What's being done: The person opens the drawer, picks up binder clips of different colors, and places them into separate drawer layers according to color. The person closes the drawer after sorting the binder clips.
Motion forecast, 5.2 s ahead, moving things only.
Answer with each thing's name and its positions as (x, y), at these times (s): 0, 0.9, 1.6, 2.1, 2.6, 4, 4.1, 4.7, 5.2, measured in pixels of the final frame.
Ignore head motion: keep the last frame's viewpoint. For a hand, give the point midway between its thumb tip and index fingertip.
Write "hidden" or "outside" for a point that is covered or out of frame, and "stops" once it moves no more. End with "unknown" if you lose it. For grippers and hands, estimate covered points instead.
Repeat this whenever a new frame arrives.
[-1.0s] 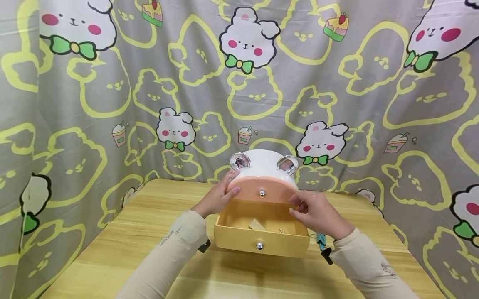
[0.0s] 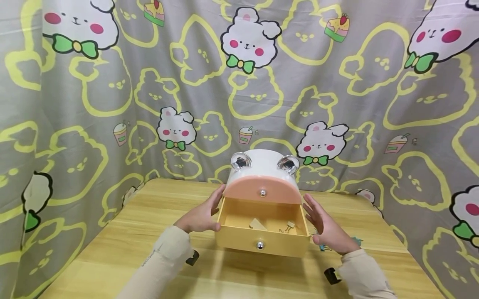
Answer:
yellow drawer: (262, 232) (262, 214) stops
gray-green drawer: hidden (260, 229) (260, 229) (260, 229) (260, 228) (261, 238) (261, 240) (261, 245) (262, 247)
left hand: (223, 203) (233, 202) (231, 205) (236, 190) (255, 184) stops
right hand: (309, 212) (296, 210) (297, 211) unknown

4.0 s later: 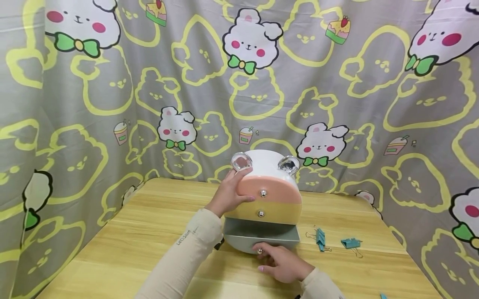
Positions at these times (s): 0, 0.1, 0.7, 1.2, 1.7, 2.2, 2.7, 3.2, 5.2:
gray-green drawer: (261, 238) (261, 240) (261, 245) stops
small teal binder clip: (383, 297) (383, 297) (383, 297) (383, 297) (383, 297) (383, 297) hidden hidden (376, 286)
right hand: (254, 262) (254, 265) (255, 273) (255, 278) (255, 281) (264, 266) (294, 236) (317, 235) (376, 292)

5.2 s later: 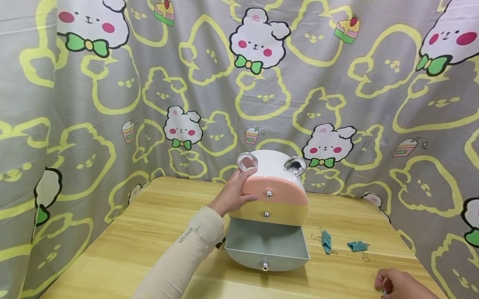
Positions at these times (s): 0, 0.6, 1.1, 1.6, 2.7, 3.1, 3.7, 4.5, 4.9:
small teal binder clip: (384, 291) (378, 284) (373, 276) (364, 268) (342, 251) (334, 246) (325, 242) (315, 238) (310, 237)
right hand: (383, 297) (374, 287) (369, 278) (361, 270) (338, 254) (330, 251) (321, 245) (311, 241) (306, 240)

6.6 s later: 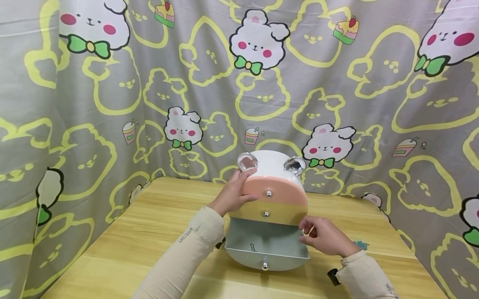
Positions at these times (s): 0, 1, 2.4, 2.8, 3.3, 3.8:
right hand: (302, 237) (316, 235) (325, 242) stops

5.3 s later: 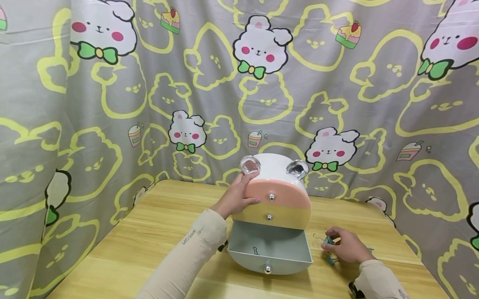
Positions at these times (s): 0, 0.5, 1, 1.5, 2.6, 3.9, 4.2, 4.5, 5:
large teal binder clip: (329, 243) (328, 241) (327, 239) (325, 238) (325, 237) (319, 237) (314, 237) (310, 237) (303, 237)
right hand: (325, 242) (325, 241) (324, 240) (323, 239) (323, 239) (316, 238) (312, 238) (308, 237) (301, 238)

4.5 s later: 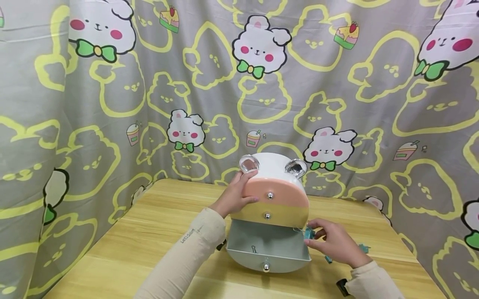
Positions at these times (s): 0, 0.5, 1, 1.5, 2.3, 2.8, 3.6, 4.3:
large teal binder clip: (308, 235) (301, 235) (296, 235) (289, 241) (261, 248) stops
right hand: (307, 236) (299, 237) (293, 237) (291, 235) (306, 236) (315, 243) (326, 264) (329, 264)

